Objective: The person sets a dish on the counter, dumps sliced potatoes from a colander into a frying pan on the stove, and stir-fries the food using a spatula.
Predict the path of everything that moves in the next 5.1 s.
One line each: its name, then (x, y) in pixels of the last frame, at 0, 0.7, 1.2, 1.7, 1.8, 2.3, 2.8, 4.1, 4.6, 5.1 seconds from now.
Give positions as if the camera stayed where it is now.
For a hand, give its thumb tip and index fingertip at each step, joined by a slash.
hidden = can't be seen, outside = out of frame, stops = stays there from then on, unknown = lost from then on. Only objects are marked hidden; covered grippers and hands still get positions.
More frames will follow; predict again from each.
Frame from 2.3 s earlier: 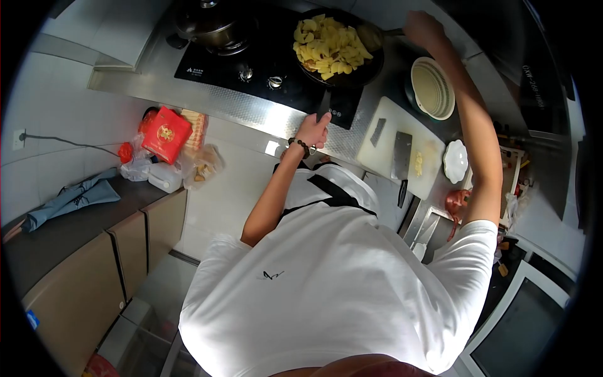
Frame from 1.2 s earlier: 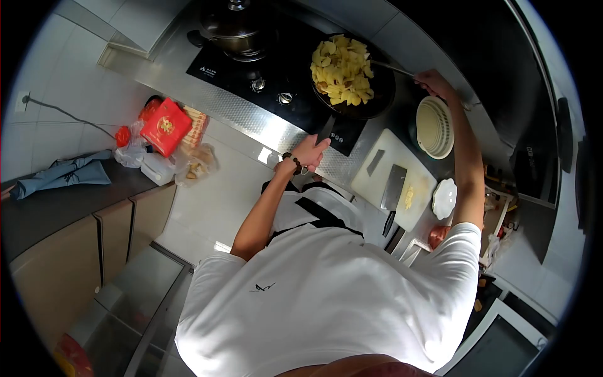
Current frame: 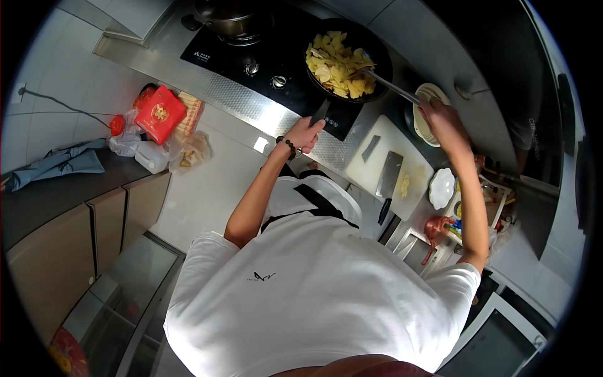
long-handled metal spatula: (388, 85) (388, 73) (397, 68) (391, 51) (382, 46) (371, 53) (389, 73) (386, 88) (398, 57) (368, 36)
right hand: (423, 110)/(422, 99) (415, 104)/(418, 94) (428, 85)/(429, 98) (415, 49)/(422, 60) (409, 46)/(414, 57) (389, 59)/(391, 56) (425, 98)/(427, 88) (412, 111)/(413, 104) (416, 47)/(424, 57) (401, 36)/(405, 43)

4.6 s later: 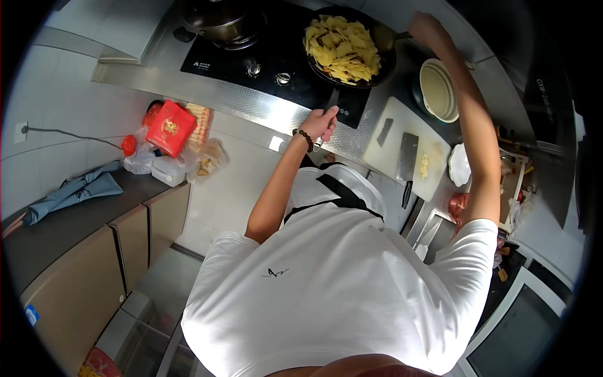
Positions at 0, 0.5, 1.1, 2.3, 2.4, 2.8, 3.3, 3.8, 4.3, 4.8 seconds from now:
black frying pan with potato slices: (349, 49) (347, 47) (350, 47) (351, 48) (351, 48) (348, 49) (340, 50) (336, 57) stops
long-handled metal spatula: (397, 37) (363, 19) (387, 54) (382, 47) (382, 54) (404, 49) (390, 51) (385, 69) (390, 66) (394, 72)
right hand: (413, 24)/(423, 32) (395, 14)/(401, 21) (418, 76)/(420, 69) (403, 69)/(405, 64) (404, 76)/(406, 71) (434, 73)/(438, 67) (421, 83)/(424, 77) (417, 89)/(408, 96) (416, 98)/(408, 103) (417, 105)/(409, 104)

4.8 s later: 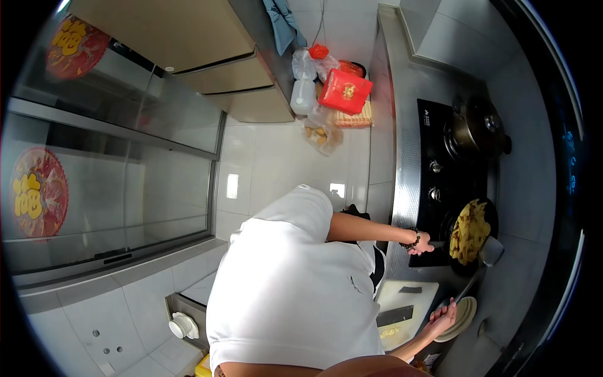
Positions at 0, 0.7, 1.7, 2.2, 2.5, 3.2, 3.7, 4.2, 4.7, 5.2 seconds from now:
long-handled metal spatula: (473, 278) (490, 285) (499, 256) (484, 260) (483, 273) (476, 267) (491, 281) (491, 273) (476, 267) (483, 260)
right hand: (456, 303)/(454, 298) (484, 306)/(479, 313) (507, 272)/(504, 275) (478, 283)/(482, 278) (476, 302)/(480, 298) (464, 298)/(473, 287) (489, 299)/(490, 299) (513, 271)/(513, 275) (478, 286)/(470, 292) (480, 276)/(477, 282)

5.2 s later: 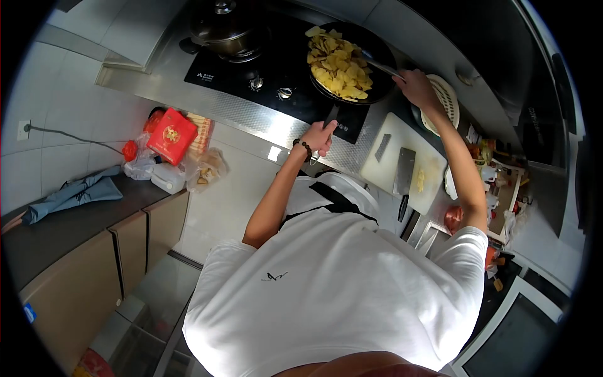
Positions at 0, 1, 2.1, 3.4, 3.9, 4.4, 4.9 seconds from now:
long-handled metal spatula: (378, 65) (365, 82) (396, 100) (372, 87) (365, 85) (366, 85) (381, 31)
right hand: (395, 77)/(402, 81) (395, 99)/(397, 92) (431, 115)/(432, 109) (401, 92)/(406, 82) (389, 96)/(394, 90) (391, 97)/(397, 92) (405, 40)/(409, 39)

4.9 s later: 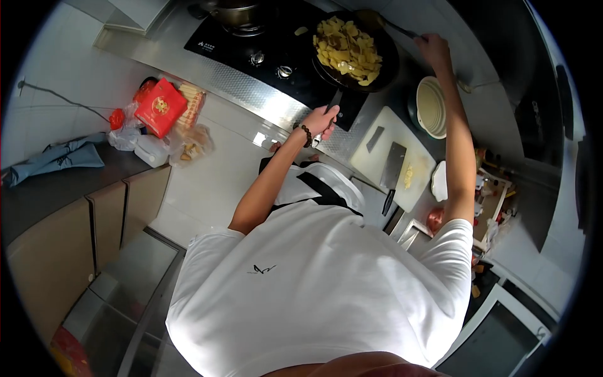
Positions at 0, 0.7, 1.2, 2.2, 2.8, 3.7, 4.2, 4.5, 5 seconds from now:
black frying pan with potato slices: (354, 52) (353, 54) (352, 54) (359, 54) (364, 55) (363, 60) (365, 62) (364, 58) (363, 63)
long-handled metal spatula: (393, 25) (367, 43) (386, 74) (398, 75) (413, 99) (419, 98) (420, 95) (422, 95) (429, 92)
left hand: (338, 105)/(334, 119) (334, 104)/(324, 120) (335, 106)/(326, 122) (342, 105)/(336, 118) (344, 109)/(337, 118) (339, 118)/(332, 127) (339, 121)/(332, 130) (339, 120)/(335, 123) (334, 130)/(330, 132)
right hand: (416, 37)/(419, 37) (399, 56)/(395, 47) (424, 88)/(424, 80) (419, 104)/(421, 94) (425, 126)/(432, 122) (431, 128)/(438, 124) (431, 128)/(437, 125) (432, 130)/(439, 127) (442, 134)/(447, 130)

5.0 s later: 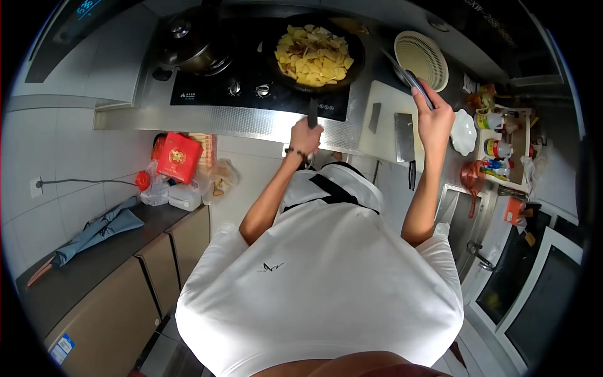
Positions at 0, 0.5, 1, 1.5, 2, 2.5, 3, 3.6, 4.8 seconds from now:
black frying pan with potato slices: (318, 54) (314, 62) (317, 47) (314, 56) (317, 45) (313, 54) (314, 46) (306, 47) (302, 50)
long-handled metal spatula: (384, 53) (383, 48) (383, 52) (379, 53) (385, 49) (385, 47) (387, 47) (364, 22) (356, 16)
left hand: (320, 129)/(317, 132) (321, 138)/(320, 142) (322, 117)/(320, 120) (320, 131)/(318, 135) (323, 113)/(322, 117) (321, 130)/(320, 134) (322, 116)/(318, 120) (318, 110)/(318, 119) (313, 110)/(310, 120)
right hand: (417, 91)/(423, 84) (418, 87)/(423, 80) (412, 84)/(418, 79) (408, 83)/(414, 77) (414, 81)/(419, 74) (417, 81)/(422, 74) (416, 79)/(422, 73) (382, 24)/(396, 30) (371, 4)/(382, 4)

